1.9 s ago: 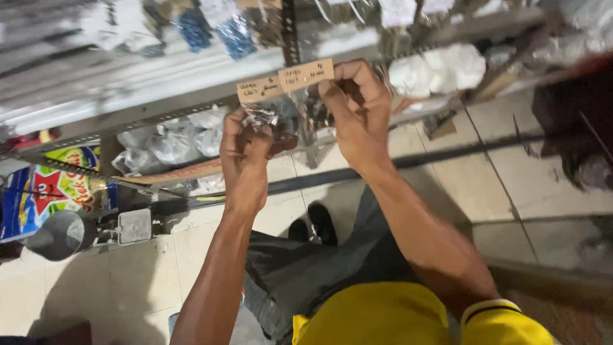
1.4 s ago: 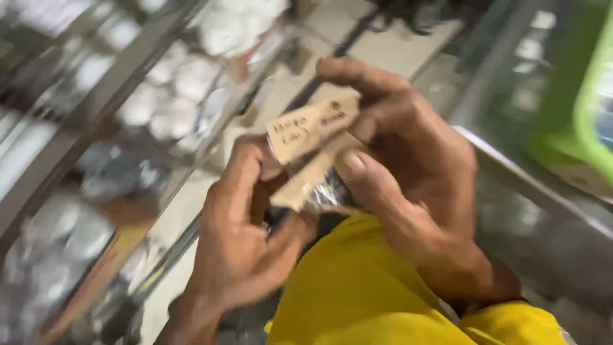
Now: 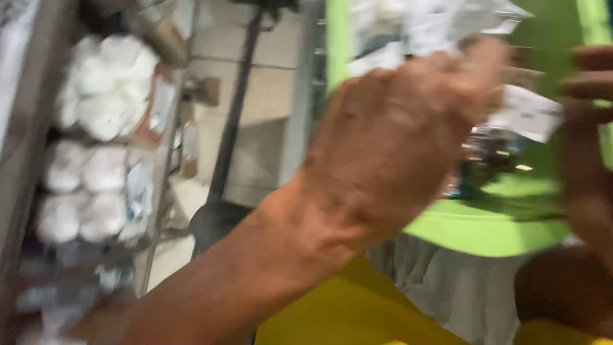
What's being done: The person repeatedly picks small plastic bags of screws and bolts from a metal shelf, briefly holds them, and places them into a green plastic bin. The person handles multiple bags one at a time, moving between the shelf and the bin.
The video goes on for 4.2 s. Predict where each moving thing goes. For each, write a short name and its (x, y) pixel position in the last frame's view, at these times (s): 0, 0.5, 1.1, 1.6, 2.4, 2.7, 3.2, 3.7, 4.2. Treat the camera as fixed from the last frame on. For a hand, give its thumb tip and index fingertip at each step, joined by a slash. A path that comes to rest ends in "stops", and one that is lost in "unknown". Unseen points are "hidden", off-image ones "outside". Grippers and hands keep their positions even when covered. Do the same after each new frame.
left hand: (442, 68)/(472, 94) (192, 311)/(215, 301) outside outside outside outside outside outside outside
right hand: (581, 87)/(574, 73) (353, 143)/(348, 167) outside outside outside outside outside outside outside

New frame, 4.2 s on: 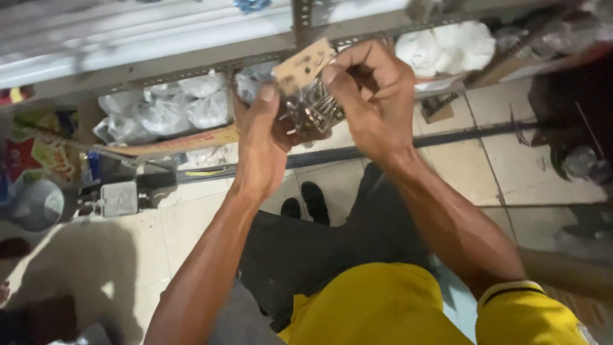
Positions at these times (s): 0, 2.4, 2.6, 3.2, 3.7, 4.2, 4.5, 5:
bag of blue screws with white label: (253, 4) (253, 4) outside outside outside (201, 48) (200, 81) (193, 91)
bag of blue screws with white label: hidden hidden hidden hidden hidden outside outside (230, 6)
left hand: (273, 94)/(266, 67) (424, 87)/(428, 77) (272, 53)/(263, 39) (234, 1)/outside (239, 13)/(222, 19) (210, 66)/(197, 75) (206, 97)/(193, 102) (201, 104)/(187, 115)
right hand: (330, 68)/(335, 74) (594, 338)/(540, 277) (478, 211)/(436, 177) (251, 3)/outside (264, 16)/outside outside outside (242, 5)/(242, 5)

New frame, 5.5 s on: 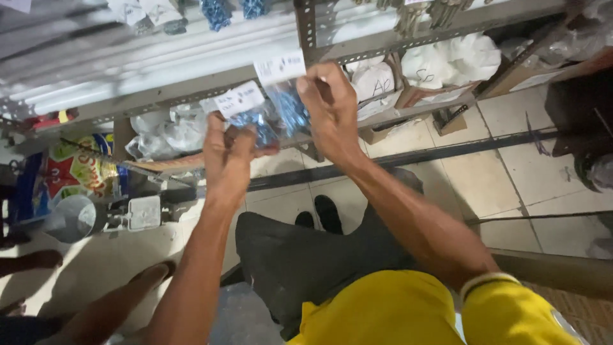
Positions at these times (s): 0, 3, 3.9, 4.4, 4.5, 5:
bag of blue screws with white label: (253, 7) (253, 7) (248, 6) (245, 10) (247, 14) (239, 54)
left hand: (249, 131)/(246, 116) (532, 190)/(551, 173) (214, 71)/(218, 75) (221, 81)/(225, 82) (229, 81)/(227, 82) (235, 59)/(235, 61)
right hand: (302, 82)/(299, 84) outside (241, 22)/outside (236, 25)/(250, 10) (238, 32)/(249, 17) (244, 77)/(241, 60)

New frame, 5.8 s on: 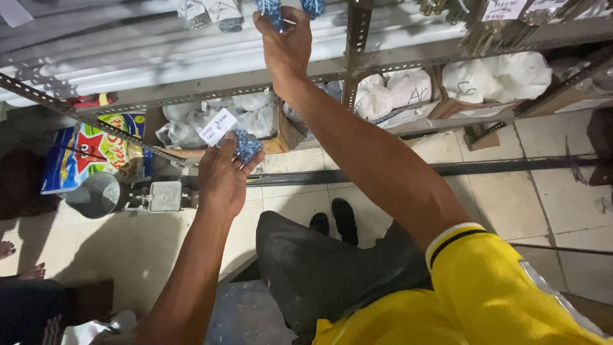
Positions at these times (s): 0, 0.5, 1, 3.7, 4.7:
bag of blue screws with white label: (233, 138) (245, 149) (276, 149) hidden hidden
bag of blue screws with brown label: (269, 11) (272, 29) (320, 96) hidden hidden
left hand: (230, 136)/(234, 137) (240, 144)/(244, 141) (269, 147)/(272, 136) (488, 156)/(485, 155) (318, 145)/(320, 147)
right hand: (258, 16)/(278, 12) (264, 49)/(271, 47) (308, 121)/(319, 112) outside (319, 29)/(318, 19)

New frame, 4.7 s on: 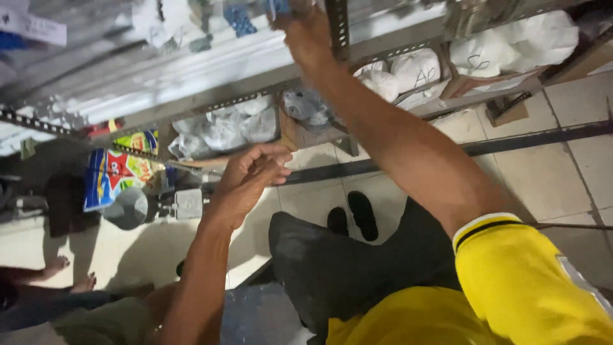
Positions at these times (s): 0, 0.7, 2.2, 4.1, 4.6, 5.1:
bag of blue screws with white label: (279, 9) (271, 81) (444, 247) hidden hidden hidden
bag of blue screws with white label: (239, 19) (239, 19) (239, 19) (239, 19) (239, 19) (242, 34)
left hand: (283, 156)/(290, 156) (277, 130)/(268, 115) (421, 237)/(426, 246) outside (322, 248)/(331, 247) (273, 257)/(276, 240)
right hand: (283, 33)/(282, 22) (284, 112)/(286, 97) (523, 309)/(501, 269) outside (322, 157)/(323, 128) (239, 51)/(250, 36)

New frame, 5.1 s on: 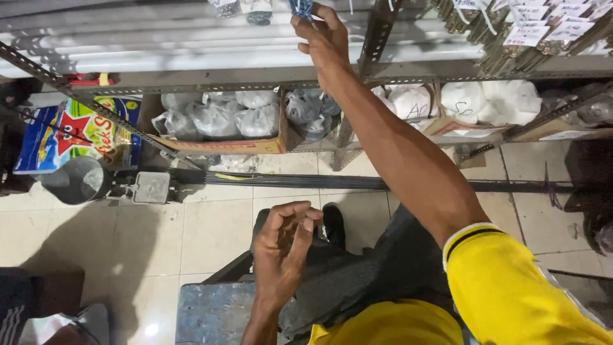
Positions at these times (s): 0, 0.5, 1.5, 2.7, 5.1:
bag of blue screws with white label: (302, 8) (299, 25) (450, 238) outside outside
left hand: (308, 224)/(310, 209) (321, 228)/(325, 219) (405, 224)/(382, 256) outside outside
right hand: (293, 23)/(303, 13) (295, 49)/(301, 45) (444, 262)/(432, 237) outside outside

